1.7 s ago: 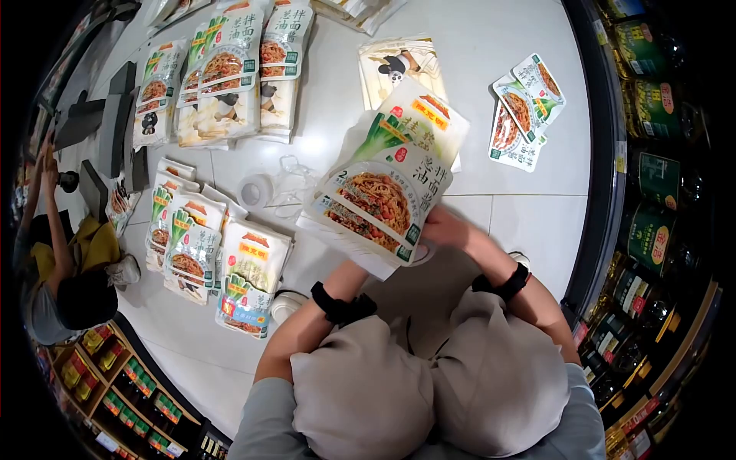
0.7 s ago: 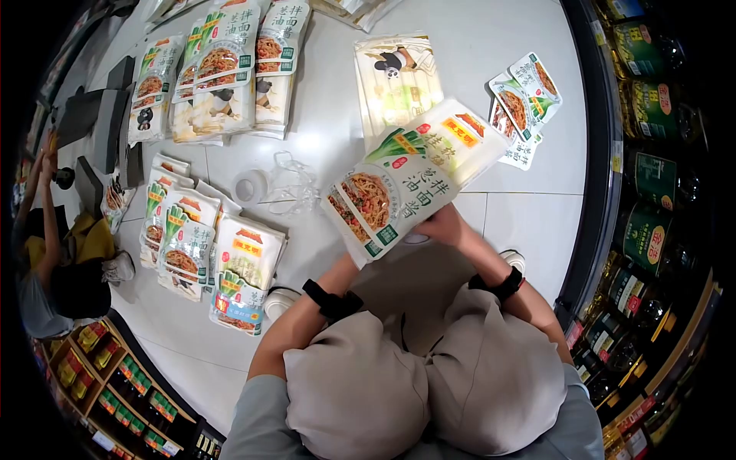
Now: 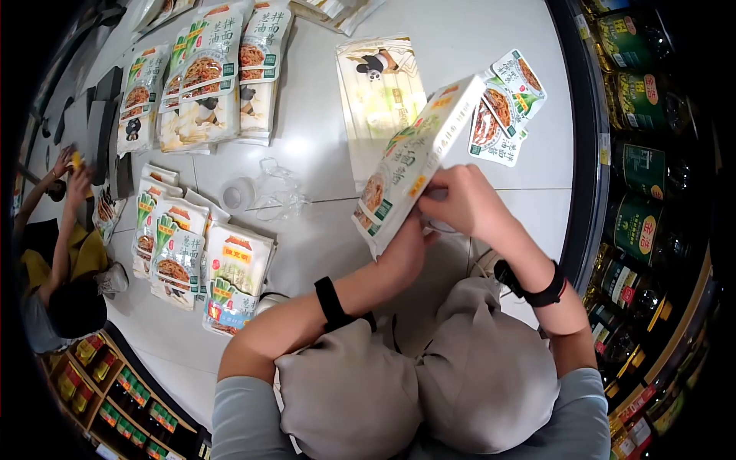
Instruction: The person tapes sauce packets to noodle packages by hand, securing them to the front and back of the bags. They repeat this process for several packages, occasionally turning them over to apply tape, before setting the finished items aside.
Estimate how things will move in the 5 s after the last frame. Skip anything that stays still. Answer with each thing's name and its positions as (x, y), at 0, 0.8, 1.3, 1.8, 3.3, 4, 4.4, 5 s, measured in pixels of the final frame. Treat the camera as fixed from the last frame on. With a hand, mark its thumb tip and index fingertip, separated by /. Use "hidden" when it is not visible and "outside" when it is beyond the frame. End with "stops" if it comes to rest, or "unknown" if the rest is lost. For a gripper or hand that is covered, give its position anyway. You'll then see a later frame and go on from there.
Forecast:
white noodle package with green sauce packet taped on: (416, 164) (393, 129) (394, 130) (380, 126) (394, 134) (381, 136) (383, 153) (402, 140)
roll of clear tape: (400, 214) (397, 181) (410, 177) (409, 155) (432, 189) (436, 182) (464, 197) (406, 174)
left hand: (420, 195)/(427, 189) (362, 152)/(374, 162) (369, 193)/(371, 202) (437, 154)/(446, 142) (354, 160)/(344, 160) (354, 167)/(337, 168) (353, 177)/(352, 168) (387, 202)/(392, 195)
right hand: (426, 199)/(422, 187) (393, 142)/(399, 146) (406, 140)/(401, 145) (397, 119)/(400, 130) (431, 191)/(424, 181) (429, 183)/(429, 173) (460, 199)/(456, 188) (403, 174)/(403, 161)

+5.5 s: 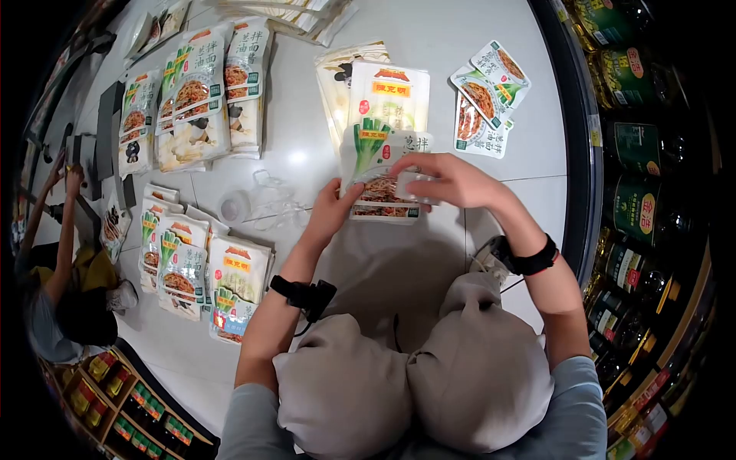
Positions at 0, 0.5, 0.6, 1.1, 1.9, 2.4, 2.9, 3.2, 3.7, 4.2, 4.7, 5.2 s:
white noodle package with green sauce packet taped on: (386, 140) (383, 143) (383, 142) (382, 161) (352, 150) (356, 158) (361, 147) (336, 149) (335, 155) (336, 157) (376, 166) (388, 155)
roll of clear tape: (414, 185) (472, 192) (473, 192) (433, 194) (402, 168) (434, 168) (403, 184) (343, 189) (431, 166) (427, 161) (427, 192) (410, 186)
left hand: (360, 181)/(360, 181) (347, 179)/(352, 175) (348, 177)/(354, 173) (338, 201)/(346, 181) (349, 196)/(339, 182) (329, 204)/(336, 187) (364, 193)/(380, 197) (325, 208)/(330, 203) (326, 204)/(331, 192) (320, 206)/(327, 194) (334, 219)/(372, 202) (343, 201)/(353, 197)
right hand: (411, 186)/(402, 177) (471, 201)/(461, 180) (471, 202)/(463, 181) (431, 199)/(419, 178) (400, 177)/(393, 157) (431, 176)/(426, 160) (403, 185)/(388, 168) (346, 195)/(338, 180) (416, 169)/(414, 157) (417, 158)/(415, 152) (436, 177)/(412, 175) (403, 172)/(392, 167)

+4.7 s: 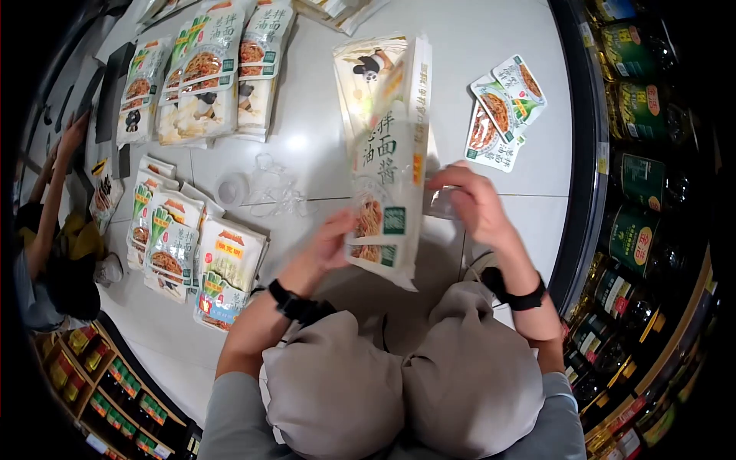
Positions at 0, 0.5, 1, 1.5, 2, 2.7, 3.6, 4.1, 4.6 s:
white noodle package with green sauce packet taped on: (391, 167) (404, 157) (411, 162) (415, 156) (361, 146) (372, 157) (358, 173) (405, 168) (401, 137)
roll of clear tape: (443, 201) (422, 191) (477, 206) (495, 197) (392, 194) (460, 169) hidden hidden hidden
left hand: (341, 216)/(381, 203) (348, 196)/(357, 193) (382, 196)/(384, 190) (380, 210)/(397, 200) (349, 206)/(357, 193) (370, 209)/(376, 192) (342, 231)/(352, 208) (364, 244)/(387, 202) (377, 257)/(393, 209)
right hand: (453, 187)/(430, 182) (417, 176)/(406, 169) (475, 204)/(469, 189) (504, 183)/(487, 177) (378, 194)/(382, 182) (451, 170)/(449, 160) (439, 187)/(425, 178) (398, 212)/(388, 203) (408, 212)/(399, 201)

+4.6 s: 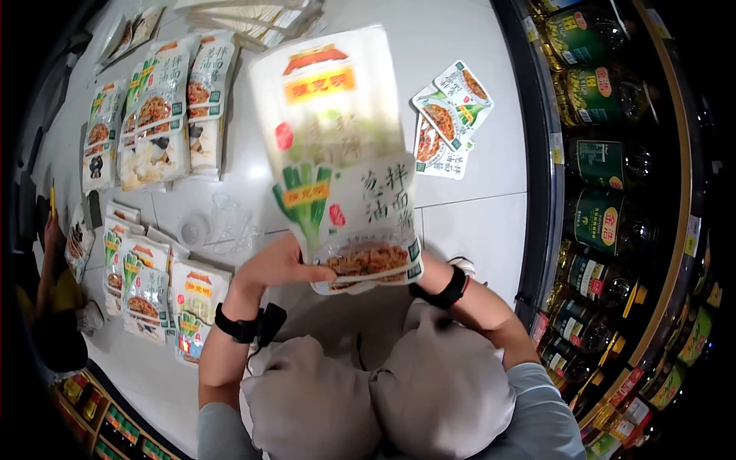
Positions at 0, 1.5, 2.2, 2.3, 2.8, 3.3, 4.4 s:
white noodle package with green sauce packet taped on: (343, 163) (362, 183) (351, 170) (353, 169) (353, 170) (354, 170) (294, 172)
left hand: (331, 284)/(342, 235) (342, 270)/(338, 232) (333, 212)/(336, 205) (335, 210)/(338, 203) (304, 199)/(309, 186) (343, 222)/(358, 192) (285, 210)/(281, 201)
right hand: (359, 235)/(350, 225) (383, 200)/(387, 183) (371, 203)/(375, 180) (358, 215)/(353, 199) (377, 199)/(378, 195) (385, 194)/(390, 185) (361, 204)/(360, 193)

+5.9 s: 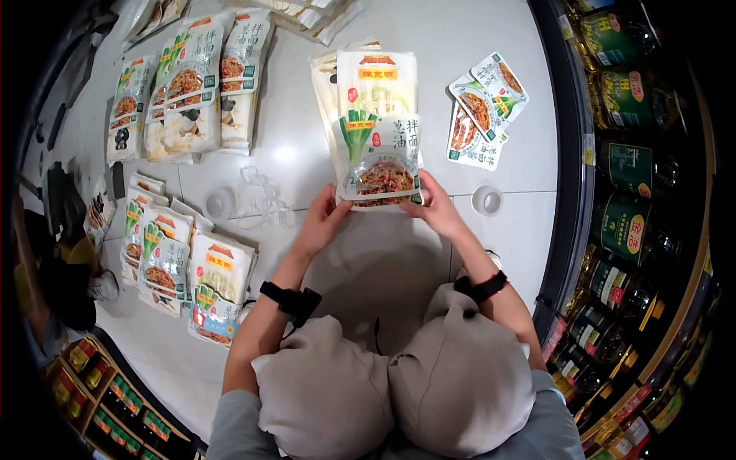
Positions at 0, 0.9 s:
right hand: (406, 199)/(408, 171) (411, 176)/(423, 188)

